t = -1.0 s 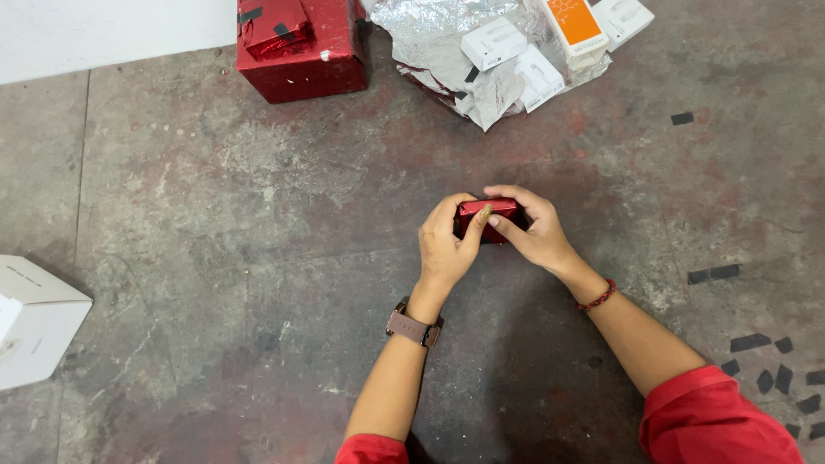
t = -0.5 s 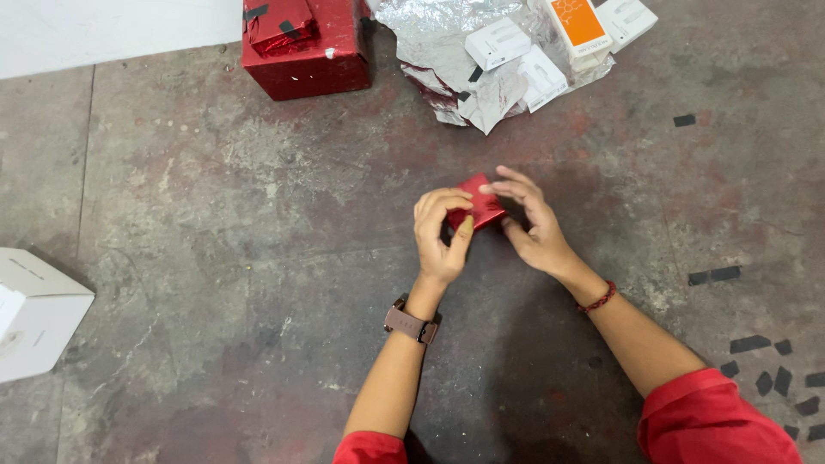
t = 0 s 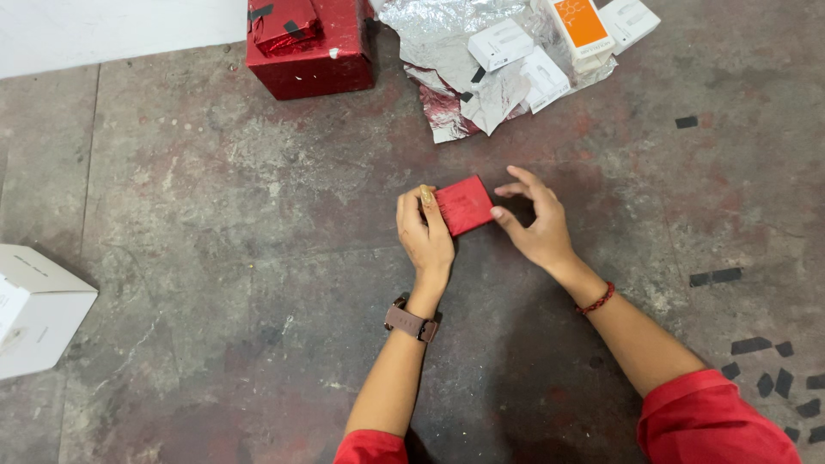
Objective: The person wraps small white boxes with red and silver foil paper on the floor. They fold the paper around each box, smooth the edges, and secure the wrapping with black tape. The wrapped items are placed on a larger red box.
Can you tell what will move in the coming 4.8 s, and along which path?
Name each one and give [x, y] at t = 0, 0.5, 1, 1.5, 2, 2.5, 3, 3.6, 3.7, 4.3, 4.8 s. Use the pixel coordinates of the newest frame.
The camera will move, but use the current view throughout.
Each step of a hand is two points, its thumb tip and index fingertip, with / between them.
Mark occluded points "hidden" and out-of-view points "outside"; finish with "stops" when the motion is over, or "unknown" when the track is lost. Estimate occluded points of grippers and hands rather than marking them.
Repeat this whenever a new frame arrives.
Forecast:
small red foil-wrapped box: [463, 205] [465, 201] [436, 180] [309, 52] outside outside stops
crumpled silver and red foil sheet: [458, 70] [458, 70] [458, 70] [458, 70] [458, 70] [458, 70] [458, 70] [458, 70] [458, 70] [458, 70] [458, 104]
left hand: [428, 193]/[432, 190] [415, 196]/[420, 193] [422, 209]/[411, 189] [301, 100]/[286, 91] [254, 39]/[256, 25] [252, 45]/[274, 38] [283, 33]/[276, 8] [410, 69]/[377, 32] [447, 100]/[407, 62] [476, 165]/[471, 155] [469, 168]/[456, 140]
right hand: [495, 210]/[512, 172] [500, 206]/[512, 182] [463, 218]/[469, 182] [336, 102]/[352, 57] [290, 35]/outside [286, 43]/[301, 6] [292, 43]/[295, 3] [417, 81]/[414, 55] [452, 102]/[446, 84] [490, 142]/[482, 123] [466, 216]/[462, 209]

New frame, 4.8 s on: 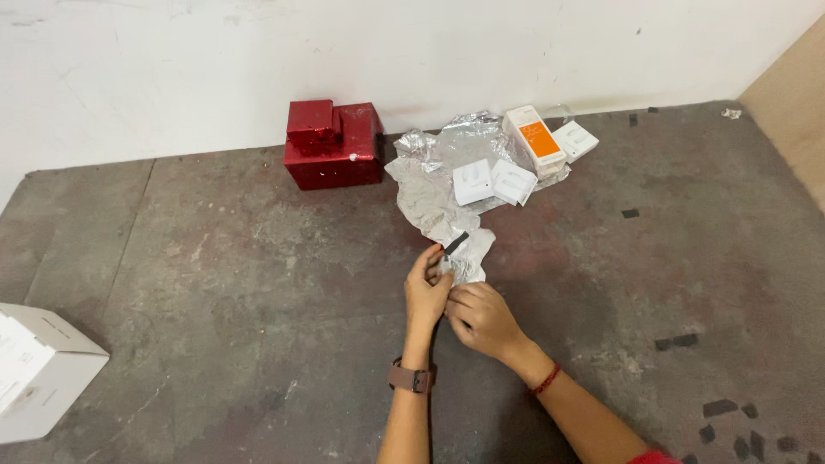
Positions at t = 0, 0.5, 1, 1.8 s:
crumpled silver and red foil sheet: [441, 213] [444, 244] [443, 262] [429, 233]
left hand: [451, 269]/[439, 245] [428, 298]/[434, 275] [391, 276]/[381, 264] [435, 264]/[411, 253]
right hand: [450, 313]/[446, 307] [456, 293]/[458, 281] [437, 344]/[440, 325] [487, 204]/[488, 186]

